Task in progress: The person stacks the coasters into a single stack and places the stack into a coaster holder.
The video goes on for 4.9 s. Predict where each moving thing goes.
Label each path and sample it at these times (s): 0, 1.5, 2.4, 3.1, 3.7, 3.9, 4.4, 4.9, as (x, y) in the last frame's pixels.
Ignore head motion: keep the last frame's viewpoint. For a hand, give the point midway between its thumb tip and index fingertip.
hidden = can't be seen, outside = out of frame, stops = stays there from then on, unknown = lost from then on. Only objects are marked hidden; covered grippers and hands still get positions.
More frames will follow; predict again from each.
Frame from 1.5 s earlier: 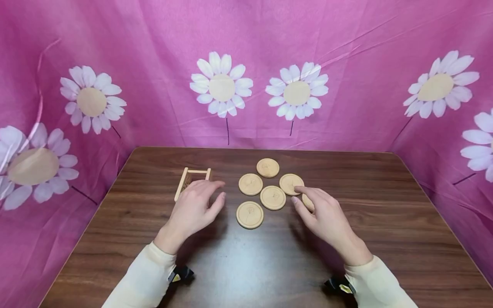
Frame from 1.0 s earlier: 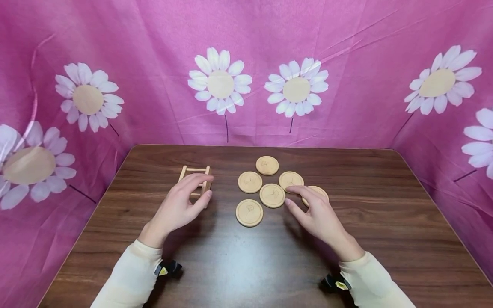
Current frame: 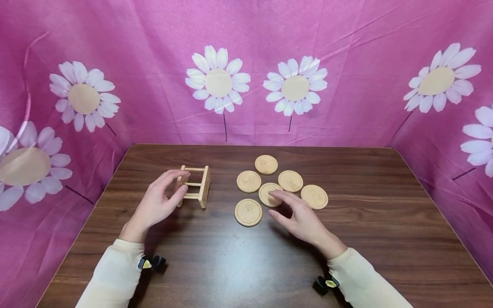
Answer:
round wooden coaster: (248, 212) (248, 212) (249, 211) (250, 207) (257, 201) (261, 199) (269, 193) (271, 192)
right hand: (275, 204) (258, 209) (255, 214) (257, 210) (264, 204) (268, 201) (277, 194) (279, 194)

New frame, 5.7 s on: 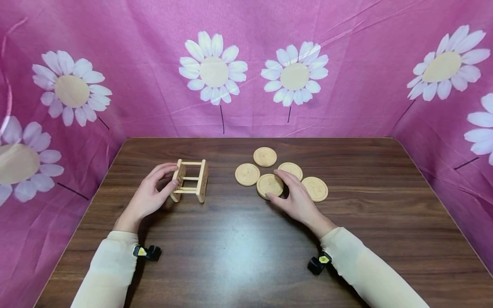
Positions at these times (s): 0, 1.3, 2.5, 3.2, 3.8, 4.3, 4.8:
round wooden coaster: (247, 175) (247, 175) (247, 174) (247, 175) (248, 171) (250, 168) (259, 170)
right hand: (276, 184) (258, 175) (254, 173) (254, 174) (254, 171) (256, 169) (266, 170)

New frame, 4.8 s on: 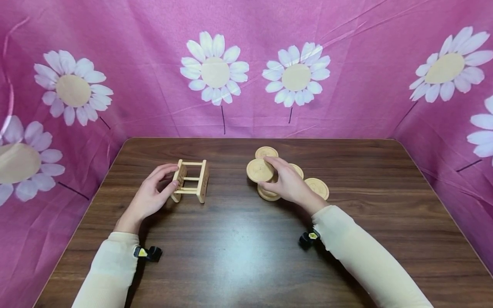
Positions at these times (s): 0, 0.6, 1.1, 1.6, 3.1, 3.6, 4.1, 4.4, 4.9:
round wooden coaster: (260, 171) (271, 178) (273, 182) stops
right hand: (267, 171) (278, 178) (280, 183) (281, 186) (282, 178) (287, 167) (287, 160) (285, 159) (281, 157)

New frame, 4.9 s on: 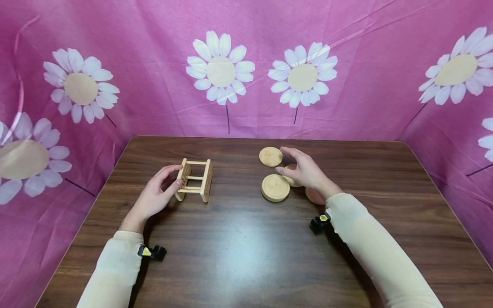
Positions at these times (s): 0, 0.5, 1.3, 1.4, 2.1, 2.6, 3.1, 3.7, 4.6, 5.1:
round wooden coaster: (271, 157) (271, 157) (271, 156) (271, 156) (271, 156) (274, 156) (277, 161) (277, 171) (276, 181) (275, 184)
right hand: (286, 157) (283, 155) (279, 154) (278, 155) (279, 154) (282, 154) (286, 160) (286, 170) (285, 181) (285, 185)

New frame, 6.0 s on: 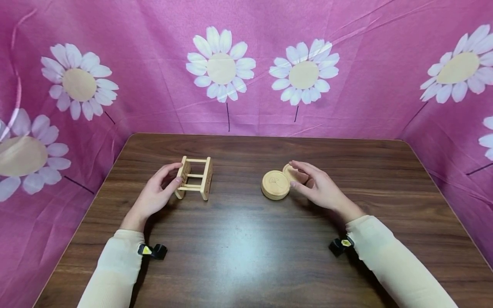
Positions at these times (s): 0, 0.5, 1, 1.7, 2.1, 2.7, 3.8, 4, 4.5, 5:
round wooden coaster: (295, 173) (295, 173) (295, 173) (296, 174) (297, 173) (299, 171) (293, 173) (289, 174) (280, 178) (278, 179)
right hand: (298, 173) (304, 172) (305, 171) (304, 173) (304, 173) (308, 172) (302, 173) (298, 175) (288, 178) unknown

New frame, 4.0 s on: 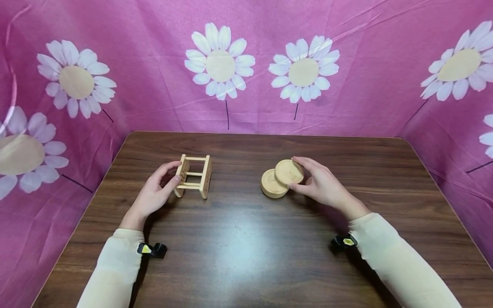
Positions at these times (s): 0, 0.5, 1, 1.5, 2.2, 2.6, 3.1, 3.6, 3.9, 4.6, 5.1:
round wooden coaster: (289, 173) (280, 176) (278, 178) stops
right hand: (297, 173) (287, 176) unknown

